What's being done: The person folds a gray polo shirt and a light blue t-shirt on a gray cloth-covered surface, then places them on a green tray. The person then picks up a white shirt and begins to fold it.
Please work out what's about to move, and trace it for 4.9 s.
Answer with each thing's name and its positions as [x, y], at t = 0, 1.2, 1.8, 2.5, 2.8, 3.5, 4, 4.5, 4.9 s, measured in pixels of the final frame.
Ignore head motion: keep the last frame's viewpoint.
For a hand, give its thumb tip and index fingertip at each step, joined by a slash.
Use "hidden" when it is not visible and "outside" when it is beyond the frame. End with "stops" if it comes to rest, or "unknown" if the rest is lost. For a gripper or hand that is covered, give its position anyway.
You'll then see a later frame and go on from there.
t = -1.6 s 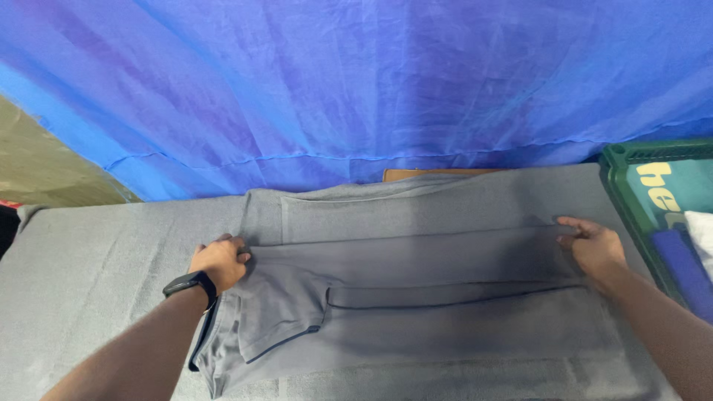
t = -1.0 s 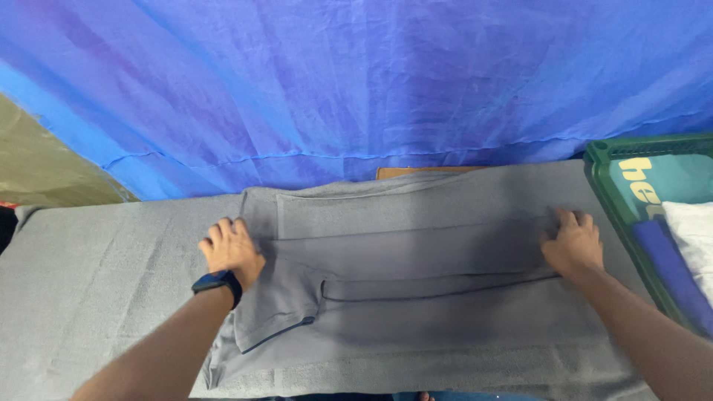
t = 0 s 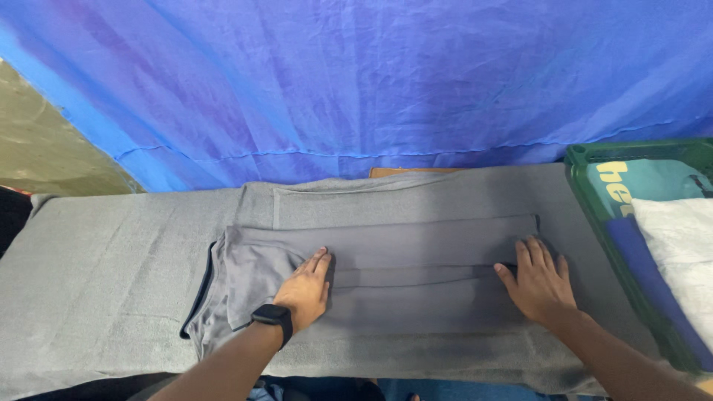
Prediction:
gray polo shirt: [373, 278] [356, 282] [362, 283] [365, 284] [361, 285] [362, 285] [379, 293] [369, 282] [371, 283]
left hand: [324, 282]/[322, 255] [249, 282]/[228, 271] [253, 251]/[272, 239] [237, 253]/[244, 237] [242, 248]/[240, 227] [285, 257]/[259, 233] [363, 273]/[340, 239] [450, 301]/[434, 262] [448, 303]/[435, 265]
right hand: [500, 267]/[522, 242] [279, 349]/[261, 328] [268, 319]/[267, 281] [289, 279]/[295, 266] [291, 280]/[297, 255] [300, 307]/[307, 265] [444, 276]/[461, 245] [521, 260]/[568, 248] [525, 254]/[551, 244]

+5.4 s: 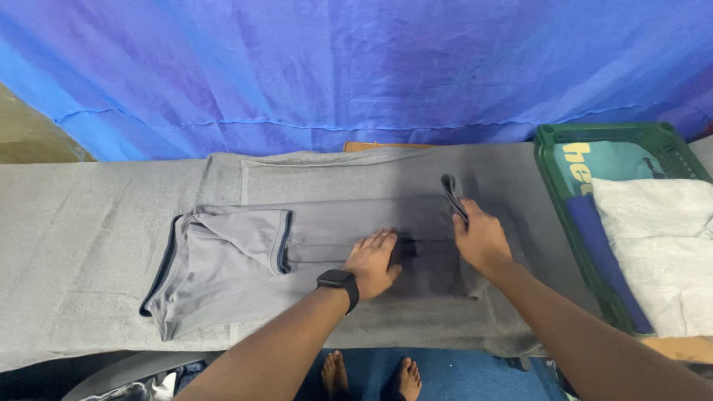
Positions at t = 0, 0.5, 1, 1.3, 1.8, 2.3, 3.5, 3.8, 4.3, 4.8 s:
gray polo shirt: [317, 256] [299, 255] [289, 259] stops
left hand: [398, 267]/[392, 232] [358, 217]/[363, 216] [328, 226]/[323, 208] [322, 234]/[320, 222] [329, 245]/[312, 227] [338, 282]/[326, 289] [334, 281]/[316, 261] [370, 257]/[352, 224] [394, 220]/[388, 199] [412, 212]/[402, 212]
right hand: [456, 216]/[463, 201] [362, 246]/[363, 231] [321, 258]/[335, 230] [355, 247]/[355, 242] [375, 277]/[374, 260] [391, 269]/[400, 241] [390, 266]/[404, 227] [382, 259]/[397, 220] [387, 268]/[404, 229] [397, 253]/[415, 216]

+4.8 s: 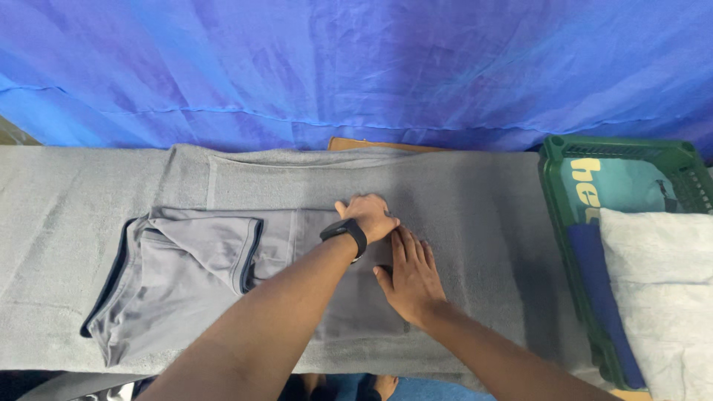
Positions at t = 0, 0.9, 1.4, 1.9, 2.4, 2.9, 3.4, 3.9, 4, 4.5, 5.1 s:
gray polo shirt: [256, 273] [253, 275] [266, 282] [267, 273] [254, 273] [204, 279] [175, 271] [174, 269] [170, 267] [183, 266] [180, 266]
left hand: [397, 222]/[386, 220] [380, 216]/[385, 191] [399, 253]/[398, 222] [349, 266]/[320, 231] [335, 282]/[310, 241] [292, 266]/[283, 239] [168, 206]/[212, 214] [121, 228]/[134, 228] [103, 232]/[124, 232] [125, 256]/[105, 241] [163, 260]/[138, 226]
right hand: [376, 268]/[399, 228] [381, 289]/[399, 248] [389, 311]/[413, 265] [388, 266]/[419, 241] [368, 264]/[399, 240] [308, 248]/[324, 210] [179, 230]/[201, 184] [154, 270]/[165, 243] [179, 267]/[185, 232] [200, 275]/[233, 225] [181, 260]/[213, 260]

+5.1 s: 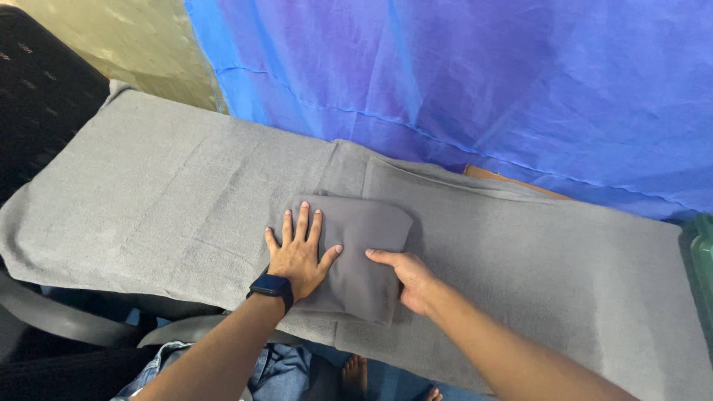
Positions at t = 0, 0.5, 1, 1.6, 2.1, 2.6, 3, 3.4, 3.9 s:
gray polo shirt: [348, 256] [357, 234] [473, 201] [496, 292] [483, 288] [490, 289] [495, 291] [492, 290] [499, 296]
left hand: [338, 247]/[317, 212] [326, 203]/[299, 206] [412, 162]/[454, 182] [446, 236]/[439, 247] [418, 235]/[395, 238] [442, 279]/[417, 274] [452, 343]/[433, 323] [427, 332]/[419, 338] [442, 281]/[432, 293]
right hand: [367, 252]/[370, 258] [373, 225]/[378, 202] [522, 222]/[492, 175] [552, 371]/[506, 343] [540, 310]/[553, 297] [528, 314]/[549, 304] [548, 350]/[548, 350] [558, 348]/[570, 343] [552, 305]/[551, 311]

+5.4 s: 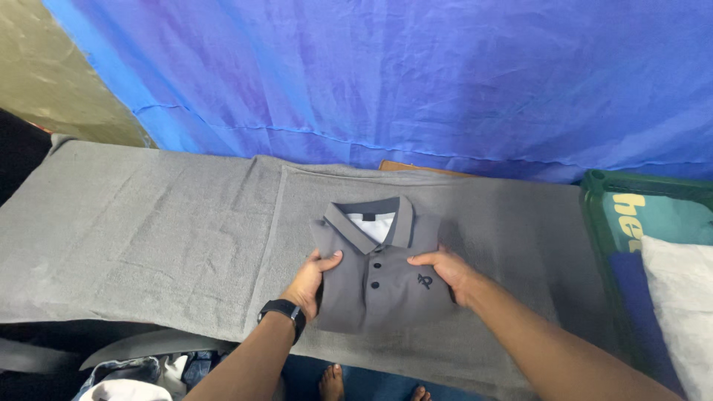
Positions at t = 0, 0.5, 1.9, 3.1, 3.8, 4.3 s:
gray polo shirt: [379, 265] [436, 249] outside [710, 197] outside outside
left hand: [340, 253]/[330, 250] [376, 224]/[381, 219] [689, 140]/[702, 135] [644, 171]/[632, 156] [624, 190]/[585, 170] [648, 203]/[618, 180]
right hand: [411, 262]/[422, 251] [470, 241]/[470, 223] outside [712, 242]/[710, 238] outside outside

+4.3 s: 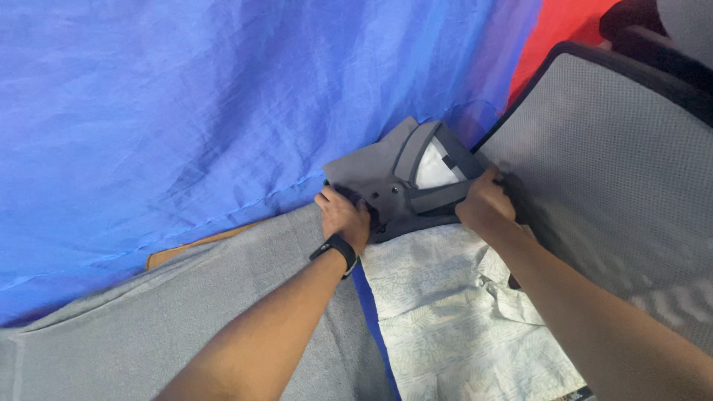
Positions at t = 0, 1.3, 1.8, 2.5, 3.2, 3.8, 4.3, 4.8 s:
gray polo shirt: [403, 180] [363, 204] stops
left hand: [363, 202]/[331, 191] [214, 399]/[229, 384] outside outside outside outside outside outside
right hand: [466, 209]/[500, 168] [294, 341]/[291, 338] outside outside outside outside outside outside

